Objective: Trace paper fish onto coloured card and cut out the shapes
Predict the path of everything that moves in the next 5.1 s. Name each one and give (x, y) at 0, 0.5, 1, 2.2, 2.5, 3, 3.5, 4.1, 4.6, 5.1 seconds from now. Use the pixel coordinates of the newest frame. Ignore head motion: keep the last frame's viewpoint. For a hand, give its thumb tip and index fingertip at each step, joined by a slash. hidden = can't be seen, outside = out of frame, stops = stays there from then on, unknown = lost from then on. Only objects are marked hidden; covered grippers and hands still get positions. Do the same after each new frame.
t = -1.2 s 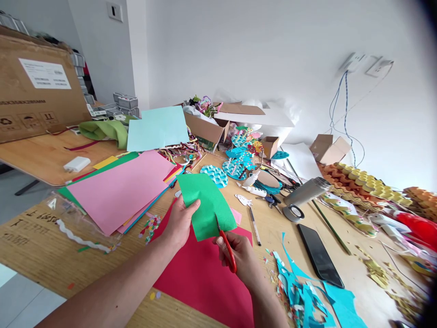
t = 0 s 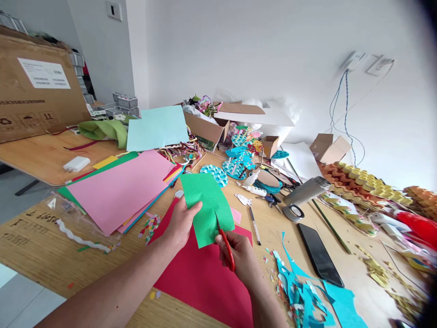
large green card sheet: (207, 207) (209, 209) (209, 209) (210, 211) (210, 211) (203, 210) (205, 214) (207, 215) stops
red-handled scissors: (225, 241) (226, 241) (226, 242) (226, 242) (226, 241) (246, 262) (255, 247) (252, 244) stops
left hand: (206, 201)/(201, 192) (206, 202)/(204, 193) (207, 203)/(204, 194) (208, 205)/(206, 195) (209, 206)/(207, 196) (203, 202)/(205, 195) (201, 205)/(206, 198) (204, 208)/(210, 198) (205, 209)/(210, 199) (206, 210)/(212, 201)
right hand: (213, 235)/(221, 252) (213, 236)/(220, 253) (212, 236)/(220, 253) (214, 235)/(220, 253) (215, 233)/(221, 252) (240, 272)/(231, 270) (247, 257)/(239, 255) (245, 256)/(241, 254) (244, 255)/(245, 257) (244, 257)/(246, 256)

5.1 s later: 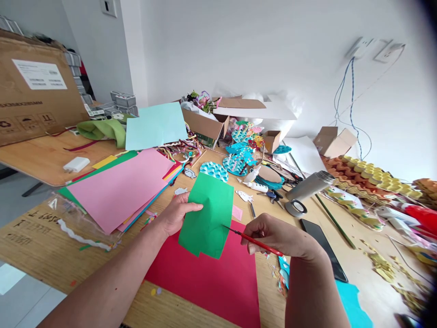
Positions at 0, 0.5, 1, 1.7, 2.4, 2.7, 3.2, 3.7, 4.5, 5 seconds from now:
red-handled scissors: (252, 241) (250, 240) (248, 241) (247, 242) (246, 242) (245, 240) (244, 239) (244, 240) (242, 239) (244, 234)
right hand: (243, 254)/(246, 253) (239, 250)/(243, 250) (239, 252)/(242, 251) (239, 254)/(237, 249) (237, 254)/(235, 247) (237, 252)/(236, 247) (234, 247)/(236, 249) (234, 250)/(237, 249) (232, 245)/(237, 248) (232, 234)/(242, 244)

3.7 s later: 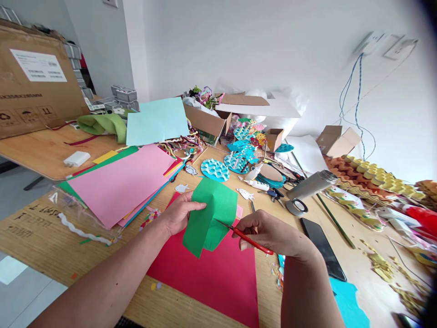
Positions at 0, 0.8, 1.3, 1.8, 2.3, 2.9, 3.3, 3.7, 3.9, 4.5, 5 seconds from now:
large green card sheet: (210, 211) (211, 213) (205, 206) (189, 185) (189, 184) (189, 184) (189, 185) (201, 193) (203, 194) (198, 183) (192, 180)
red-handled scissors: (245, 238) (244, 236) (246, 232) (224, 270) (228, 267) stops
small green card piece: hidden hidden (196, 242) (196, 242) (197, 233) (226, 210) (234, 205) stops
left hand: (208, 205)/(213, 198) (210, 206)/(214, 200) (206, 201)/(208, 194) (187, 184)/(189, 176) (186, 183)/(187, 173) (186, 183)/(186, 171) (187, 184)/(187, 176) (203, 192)/(202, 185) (207, 194)/(205, 187) (189, 182)/(186, 177) (183, 181)/(179, 172)
right hand: (235, 248)/(238, 246) (233, 243)/(238, 245) (234, 232)/(243, 242) (232, 272)/(232, 269) (189, 237)/(207, 236) (222, 219)/(225, 214) (236, 212)/(235, 205) (226, 190)/(219, 195) (219, 193)/(220, 194) unknown

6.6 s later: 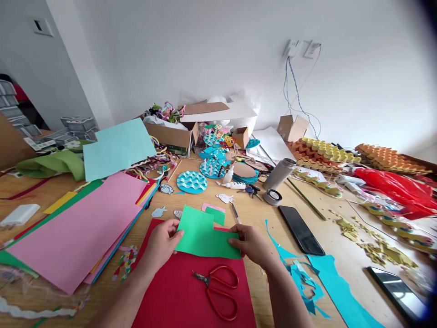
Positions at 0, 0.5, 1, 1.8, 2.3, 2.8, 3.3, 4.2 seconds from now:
large green card sheet: (203, 235) (199, 231) (207, 223) (207, 245) (207, 245) (206, 245) (199, 245) (201, 243)
white paper fish template: (179, 214) (179, 214) (179, 214) (179, 214) (179, 214) (179, 214) (181, 215) (214, 192)
left hand: (187, 233)/(184, 227) (181, 224)/(177, 224) (182, 227)/(178, 229) (179, 243)/(175, 252) (180, 242)/(175, 251) (179, 240)/(175, 248) (179, 240)/(176, 246) (182, 235)/(180, 241)
right hand: (229, 242)/(229, 239) (234, 224)/(234, 224) (235, 223)/(235, 226) (237, 249)/(240, 245) (238, 237)/(241, 239) (232, 226)/(234, 232) (188, 217)/(190, 211) (214, 201)/(215, 204)

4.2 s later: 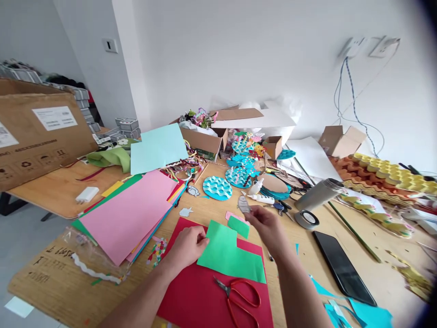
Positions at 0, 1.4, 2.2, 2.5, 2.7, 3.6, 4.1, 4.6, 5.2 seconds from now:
large green card sheet: (227, 252) (118, 200) (134, 208) stops
white paper fish template: (244, 204) (296, 255) (291, 255) (293, 261) (274, 263) (250, 282) (264, 272) (281, 229) (276, 229)
left hand: (207, 240)/(204, 245) (103, 222)/(92, 222) (114, 229)/(123, 225) (136, 242)/(143, 230) (183, 289)/(191, 276) (194, 320)/(202, 312) (197, 311)/(202, 307) (202, 301)/(206, 301) (208, 303)/(204, 298)
right hand: (243, 214)/(243, 216) (289, 260)/(291, 260) (285, 260)/(287, 261) (283, 260)/(282, 264) (272, 269)/(272, 278) (254, 309)/(245, 306) (270, 296)/(257, 296) (279, 240)/(273, 228) (214, 221)/(211, 218)

